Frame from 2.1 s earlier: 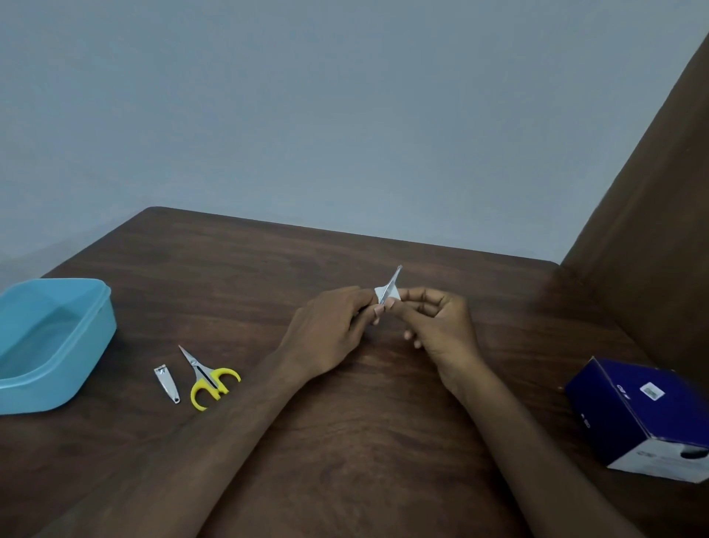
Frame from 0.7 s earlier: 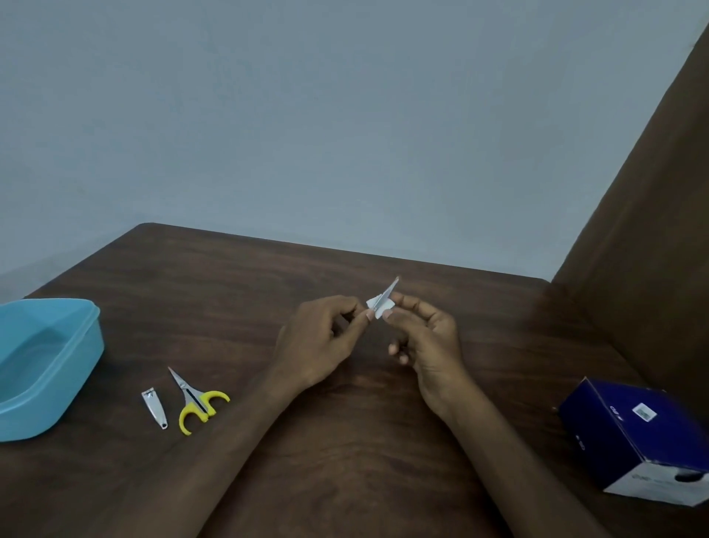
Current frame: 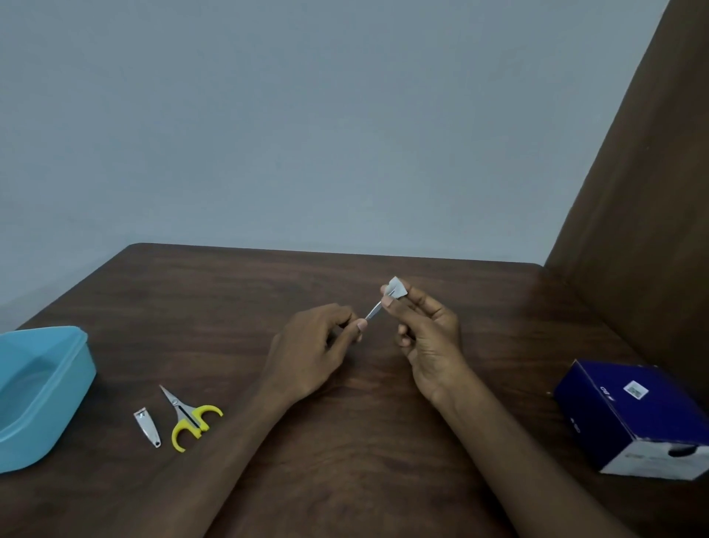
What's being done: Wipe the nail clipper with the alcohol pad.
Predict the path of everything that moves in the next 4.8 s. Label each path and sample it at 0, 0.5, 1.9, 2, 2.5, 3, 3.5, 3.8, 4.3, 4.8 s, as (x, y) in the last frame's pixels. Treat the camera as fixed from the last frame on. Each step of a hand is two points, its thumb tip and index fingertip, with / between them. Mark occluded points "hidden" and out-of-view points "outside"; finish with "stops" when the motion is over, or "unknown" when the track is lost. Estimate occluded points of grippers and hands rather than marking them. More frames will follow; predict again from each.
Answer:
metal tweezers: (380, 304) (381, 305) (383, 319) (385, 318) (374, 301) (362, 317) (357, 313) (356, 310) (367, 325) (361, 319)
white alcohol pad: (395, 288) (398, 286) (404, 294) (420, 282) (370, 310) (363, 321) (368, 319) (374, 317) (373, 319) (363, 323)
left hand: (360, 318)/(350, 338) (361, 319)/(352, 338) (366, 331)/(352, 339) (367, 331)/(353, 338) (362, 325)/(346, 333) (345, 300)/(348, 301) (337, 294)/(342, 294) (334, 290)/(347, 290) (347, 297)/(364, 298) (345, 290)/(348, 283)
right hand: (382, 304)/(387, 289) (388, 297)/(393, 285) (402, 293)/(403, 295) (417, 283)/(419, 286) (367, 310)/(380, 303) (359, 320)/(355, 314) (367, 317)/(362, 308) (374, 315)/(371, 313) (372, 319)/(372, 321) (361, 326)/(365, 319)

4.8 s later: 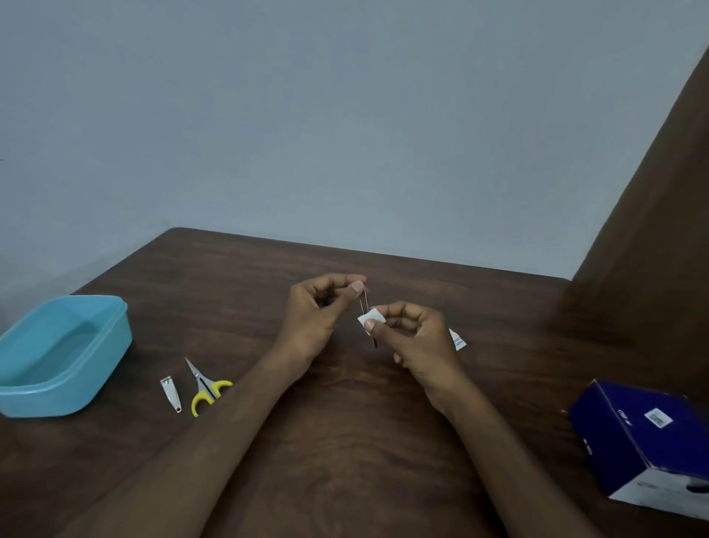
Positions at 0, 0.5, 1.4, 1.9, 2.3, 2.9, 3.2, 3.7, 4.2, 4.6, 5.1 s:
metal tweezers: (369, 316) (384, 300) (397, 296) (397, 303) (399, 304) (389, 288) (387, 295) (389, 300) (382, 294) (380, 293) (376, 302)
white alcohol pad: (371, 319) (384, 309) (402, 289) (419, 284) (426, 284) (396, 296) (377, 305) (393, 299) (436, 284) (402, 296) (381, 301)
left hand: (356, 286)/(360, 279) (352, 290)/(371, 282) (379, 318)/(381, 315) (376, 317)/(378, 324) (382, 319)/(376, 326) (367, 296)/(365, 324) (362, 291)/(361, 325) (375, 299)/(361, 333) (369, 293)/(363, 328) (374, 304)/(384, 320) (387, 324)/(368, 329)
right hand: (369, 322)/(374, 316) (384, 309)/(385, 300) (402, 290)/(396, 293) (414, 284)/(407, 290) (422, 284)/(428, 290) (387, 300)/(405, 310) (372, 308)/(378, 315) (387, 303)/(390, 300) (425, 285)/(430, 287) (400, 299)/(401, 297) (383, 303)/(379, 310)

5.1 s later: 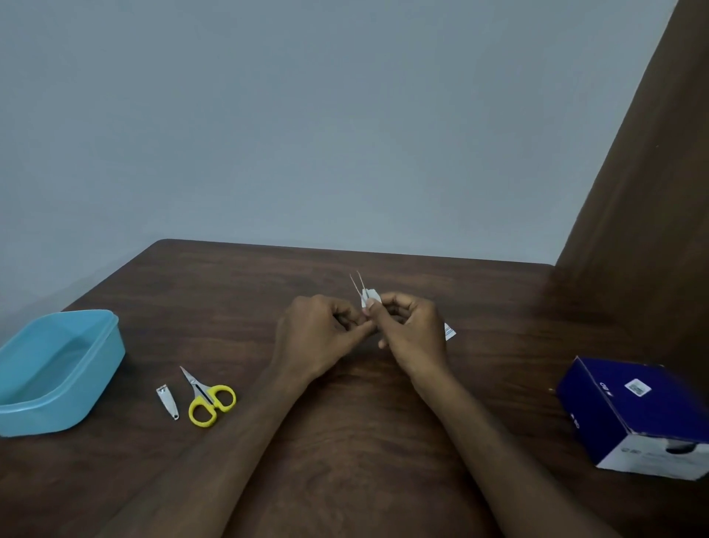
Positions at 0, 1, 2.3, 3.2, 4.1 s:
left hand: (376, 319)/(359, 326) (338, 284)/(340, 297) (336, 282)/(338, 301) (354, 293)/(355, 307) (346, 288)/(351, 301)

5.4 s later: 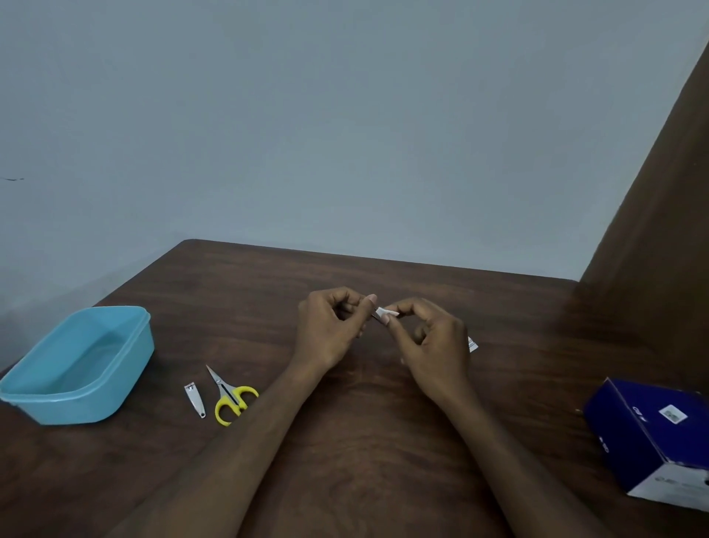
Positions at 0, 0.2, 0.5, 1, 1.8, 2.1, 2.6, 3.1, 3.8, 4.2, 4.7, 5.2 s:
metal tweezers: (382, 318) (381, 319) (379, 319) (377, 313) (379, 315) (390, 307) (392, 315) (414, 293) (399, 301) (394, 303) (395, 314) (395, 306)
white alcohol pad: (385, 314) (384, 317) (383, 322) (387, 322) (390, 322) (395, 309) (390, 313) (409, 297) (405, 303) (398, 307) (411, 296) (391, 313)
left hand: (372, 295)/(370, 311) (373, 296)/(370, 314) (368, 292)/(364, 310) (352, 286)/(351, 306) (358, 292)/(357, 312) (370, 284)/(369, 303) (378, 291)/(375, 308) (397, 320)/(401, 322) (398, 325)/(389, 331) (385, 327)/(376, 335) (384, 336)/(378, 342) (383, 327)/(371, 339)
right hand: (385, 315)/(388, 316) (387, 320)/(391, 320) (388, 323)/(387, 319) (393, 323)/(384, 310) (392, 324)/(389, 315) (402, 311)/(396, 299) (388, 314)/(387, 306) (409, 297)/(407, 296) (404, 305)/(405, 304) (396, 312)/(400, 305) (410, 302)/(408, 298) (387, 315)/(405, 311)

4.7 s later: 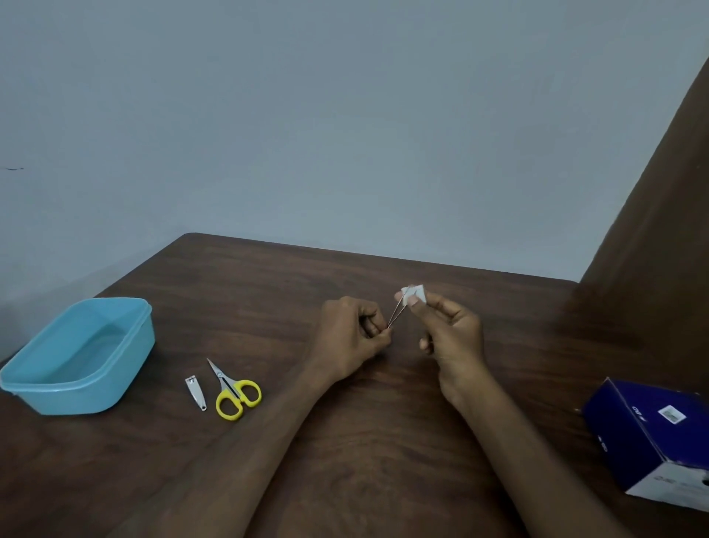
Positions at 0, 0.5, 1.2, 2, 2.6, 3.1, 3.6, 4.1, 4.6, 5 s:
metal tweezers: (397, 312) (397, 304) (406, 314) (361, 322) (369, 338) (372, 340) (372, 338) (369, 329) (371, 329) (375, 332)
white alcohol pad: (413, 294) (393, 310) (440, 287) (358, 332) (368, 331) (377, 321) (371, 331) (388, 325) (373, 335) (385, 321)
left hand: (386, 333)/(379, 339) (385, 325)/(373, 336) (392, 330)/(376, 334) (350, 350)/(338, 364) (371, 355)/(356, 363) (373, 359)/(363, 391) (367, 349)/(365, 383) (363, 344)/(366, 374) stops
right hand: (412, 300)/(410, 296) (389, 312)/(407, 309) (439, 286)/(434, 293) (352, 337)/(370, 351) (366, 330)/(374, 322) (378, 317)/(383, 316) (374, 328)/(380, 335) (390, 316)/(393, 324) (379, 329)/(380, 330) (393, 318)/(397, 319)

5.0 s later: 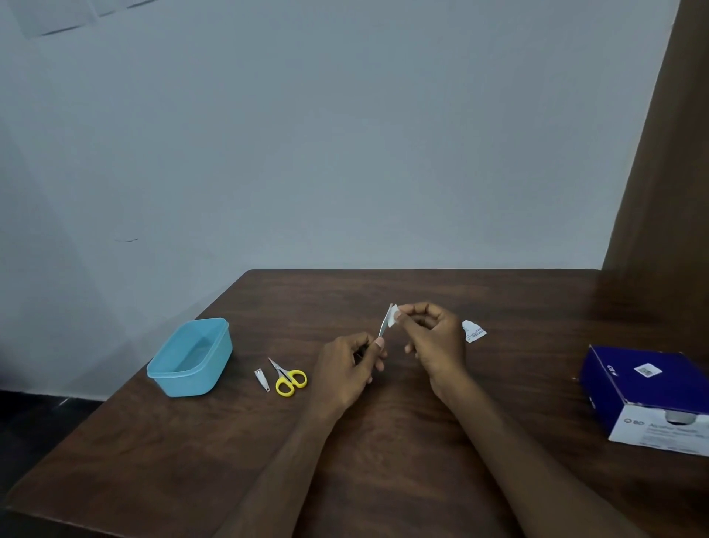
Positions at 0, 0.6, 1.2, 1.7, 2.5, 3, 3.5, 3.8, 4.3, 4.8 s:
white alcohol pad: (393, 316) (395, 310) (390, 312) (377, 325) (378, 324) (386, 315) (397, 310) (393, 316) (391, 312) (405, 309)
left hand: (379, 337)/(382, 359) (383, 340)/(382, 364) (381, 334)/(382, 357) (380, 332)/(379, 358) (376, 336)/(388, 346) (380, 338)/(389, 354) (380, 337)/(384, 358) stops
right hand: (399, 313)/(402, 313) (401, 312)/(408, 310) (397, 310)/(400, 312) (385, 321)/(387, 323) (385, 329)/(384, 328) (393, 321)/(393, 324) (401, 317)/(406, 320) (398, 319)/(406, 314) (399, 311)/(401, 309) (410, 305)/(412, 308)

